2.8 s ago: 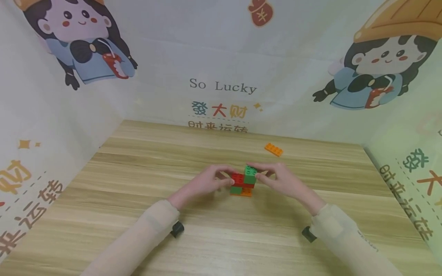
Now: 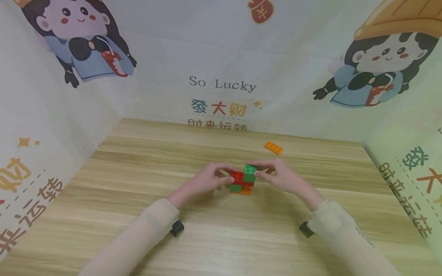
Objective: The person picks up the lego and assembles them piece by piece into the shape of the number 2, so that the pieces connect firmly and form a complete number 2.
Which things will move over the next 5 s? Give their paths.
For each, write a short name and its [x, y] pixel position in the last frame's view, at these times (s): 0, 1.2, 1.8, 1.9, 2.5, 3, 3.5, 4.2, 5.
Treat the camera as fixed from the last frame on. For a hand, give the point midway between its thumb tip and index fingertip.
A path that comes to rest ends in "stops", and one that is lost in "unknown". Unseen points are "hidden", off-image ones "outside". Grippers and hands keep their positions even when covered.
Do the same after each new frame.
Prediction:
right hand: [243, 166] [243, 167] [243, 167] [243, 166] [244, 163] [253, 149] [259, 141] [264, 142] [264, 146]

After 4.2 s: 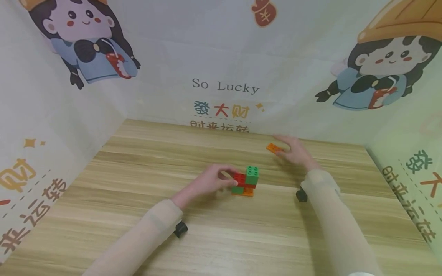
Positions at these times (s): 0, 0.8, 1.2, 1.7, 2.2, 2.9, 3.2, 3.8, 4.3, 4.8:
flat orange lego plate: [275, 149] [275, 149] [275, 149] [275, 149] [276, 146] [274, 140] [271, 139] [266, 143] [259, 150] [253, 155]
right hand: [266, 143] [266, 148] [267, 149] [267, 149] [269, 146] [268, 141] [264, 141] [259, 145] [253, 150] [248, 155]

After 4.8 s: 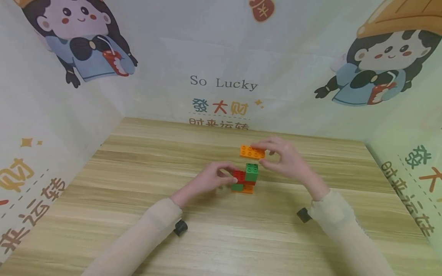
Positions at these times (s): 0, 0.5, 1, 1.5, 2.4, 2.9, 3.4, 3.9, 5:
flat orange lego plate: [252, 153] [248, 159] [247, 162] [246, 165] stops
right hand: [247, 153] [244, 158] [242, 161] [242, 163] [245, 163] stops

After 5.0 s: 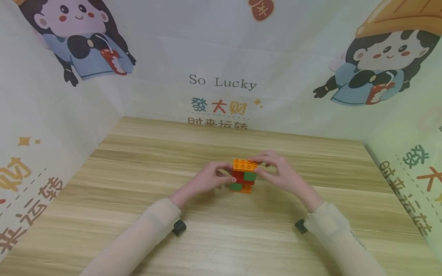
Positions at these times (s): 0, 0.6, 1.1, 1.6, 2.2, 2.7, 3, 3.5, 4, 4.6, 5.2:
green square lego brick: [250, 176] [250, 176] [250, 176] [250, 173] [249, 165] [250, 160] [249, 157] [247, 155] [246, 157] stops
flat orange lego plate: [245, 165] [245, 165] [245, 165] [245, 163] [245, 154] [246, 150] [245, 147] [242, 147] [241, 151] [240, 153] [240, 154]
red, green and orange lego stack: [242, 183] [242, 183] [242, 183] [241, 181] [241, 177] [241, 174] [241, 172] [239, 172] [239, 173] stops
left hand: [231, 173] [231, 172] [231, 173] [231, 170] [231, 164] [229, 162] [227, 165] [225, 167] stops
right hand: [244, 164] [244, 163] [244, 163] [244, 160] [243, 161] [243, 157] [243, 154] [240, 153] [240, 156] stops

